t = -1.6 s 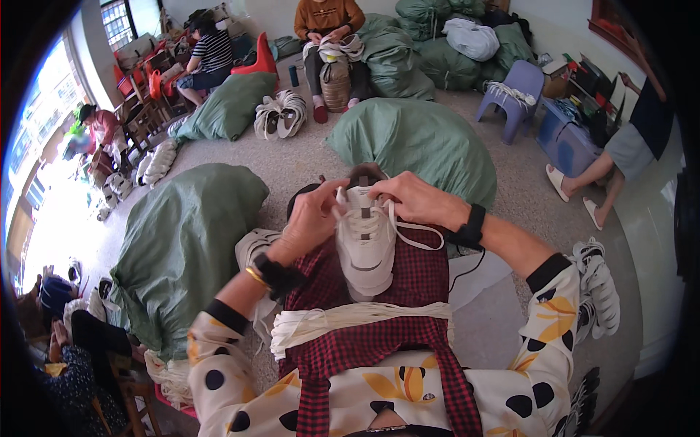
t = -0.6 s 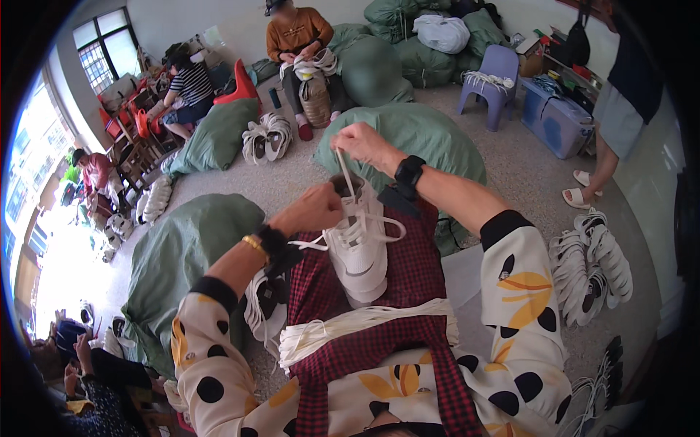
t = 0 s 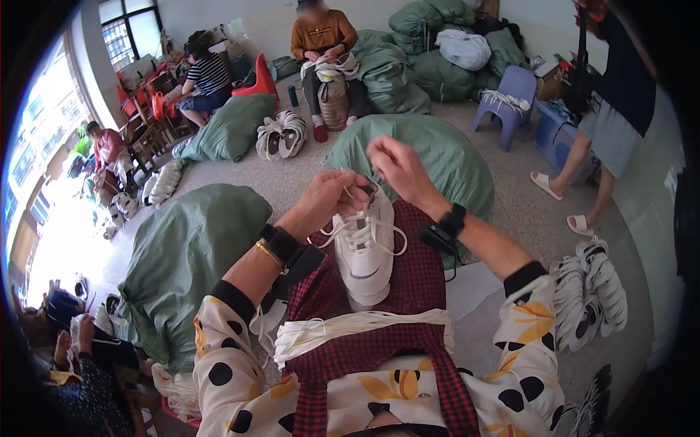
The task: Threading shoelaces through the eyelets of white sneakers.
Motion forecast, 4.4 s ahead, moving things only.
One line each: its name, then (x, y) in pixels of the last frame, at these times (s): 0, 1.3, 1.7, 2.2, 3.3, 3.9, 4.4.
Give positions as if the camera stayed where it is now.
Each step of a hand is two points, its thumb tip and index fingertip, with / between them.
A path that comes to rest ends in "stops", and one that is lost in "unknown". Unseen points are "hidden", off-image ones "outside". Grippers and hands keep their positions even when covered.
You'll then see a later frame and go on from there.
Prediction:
left hand: (352, 173)/(364, 184) (300, 198)/(313, 199) (271, 215)/(262, 202) (331, 228)/(339, 224) (320, 221)/(321, 218) (355, 245)/(338, 211) (327, 224)/(330, 214)
right hand: (369, 156)/(366, 161) (382, 200)/(381, 209) (394, 201)/(386, 193) (392, 224)/(382, 219) (381, 222)/(382, 215) (389, 226)/(387, 218) (394, 197)/(397, 196)

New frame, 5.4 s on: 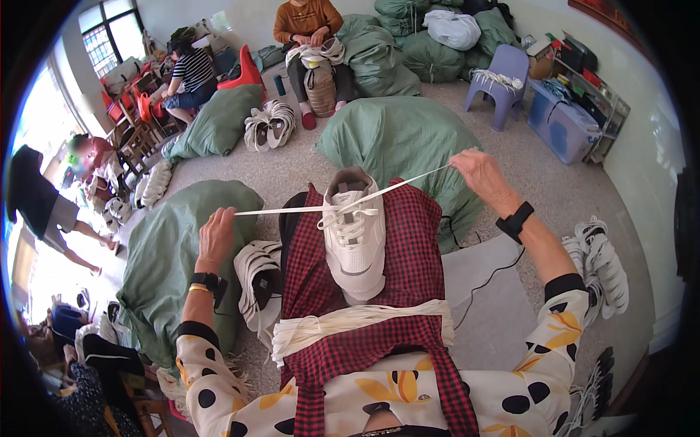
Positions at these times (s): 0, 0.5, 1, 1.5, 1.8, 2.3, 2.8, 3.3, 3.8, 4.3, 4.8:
white sneaker upper: (353, 235) (352, 234) (354, 240) (352, 241) (352, 243) (353, 240) (354, 237) (356, 243) (355, 244) (353, 240) (366, 212)
white shoelace: (348, 212) (359, 213) (359, 218) (370, 220) (368, 222) (357, 216) (333, 216) (337, 224) (338, 224) (338, 215) (364, 198)
left hand: (229, 220)/(232, 212) (315, 186)/(325, 180) (347, 199)/(355, 195) (345, 200)/(351, 197) (341, 201)/(347, 198) (282, 170)/(286, 171) (304, 210)/(306, 201) (320, 209)/(321, 204) (330, 204)/(326, 201) (313, 210)/(317, 203) (302, 223)/(305, 211)
right hand: (458, 165)/(458, 164) (455, 168)/(450, 162) (377, 199)/(380, 193) (367, 199)/(363, 188) (363, 208)/(365, 193) (367, 196)/(367, 195) (399, 190)/(383, 184) (343, 201)/(342, 193) (341, 203)/(339, 194) (378, 188)/(380, 184) (375, 162)/(372, 175)

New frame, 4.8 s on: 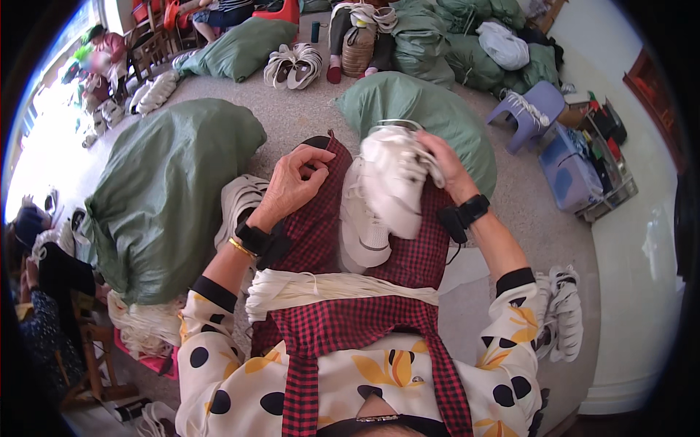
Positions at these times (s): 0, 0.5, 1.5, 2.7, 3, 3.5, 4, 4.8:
white sneaker upper: (395, 180) (376, 200) (455, 396) (464, 334) stops
white shoelace: (413, 166) (374, 180) (468, 394) (468, 354) (468, 337) stops
white sneaker upper: (360, 227) (360, 227) (364, 207) (374, 213) (367, 211) (368, 214) (372, 210) (373, 206)
left hand: (322, 169)/(328, 158) (319, 168)/(326, 162) (334, 183)/(343, 162) (357, 196)/(362, 163) (355, 185)/(358, 161) (373, 190)/(359, 164) (361, 181)/(358, 164) (369, 257)/(366, 260)
right hand: (416, 135)/(406, 147) (379, 166)/(389, 158) (481, 379)/(477, 386) (436, 237)/(439, 215) (384, 193)/(386, 171) (388, 184)/(395, 180) (389, 193)/(393, 180) (393, 258)/(391, 268)

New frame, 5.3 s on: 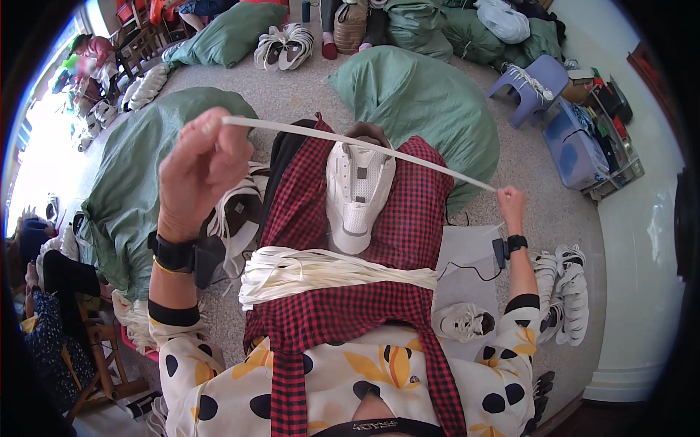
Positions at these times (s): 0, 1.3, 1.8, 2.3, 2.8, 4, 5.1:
white shoelace: (366, 145) (381, 202) (379, 203) (381, 202) (382, 202) (374, 202) (367, 199)
left hand: (209, 114)/(220, 152) (348, 205)/(357, 197) stops
right hand: (499, 189)/(502, 197) (373, 203)/(380, 200) (373, 205)/(377, 202) (375, 206)/(381, 202) (376, 201)/(381, 200) (368, 205)/(372, 201) (368, 203)/(364, 196)

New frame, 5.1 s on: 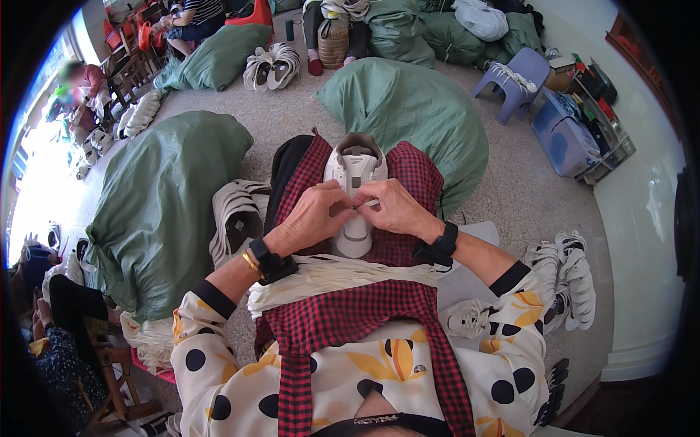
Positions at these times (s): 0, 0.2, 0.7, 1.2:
white shoelace: (362, 204) (351, 206) (280, 211) (353, 206)
left hand: (348, 213)/(350, 206) (324, 207)/(320, 203) (62, 207)/(58, 208) (335, 211)/(338, 199)
right hand: (364, 208)/(359, 202) (369, 210)/(362, 203) (394, 213)/(395, 201) (398, 209)/(390, 196)

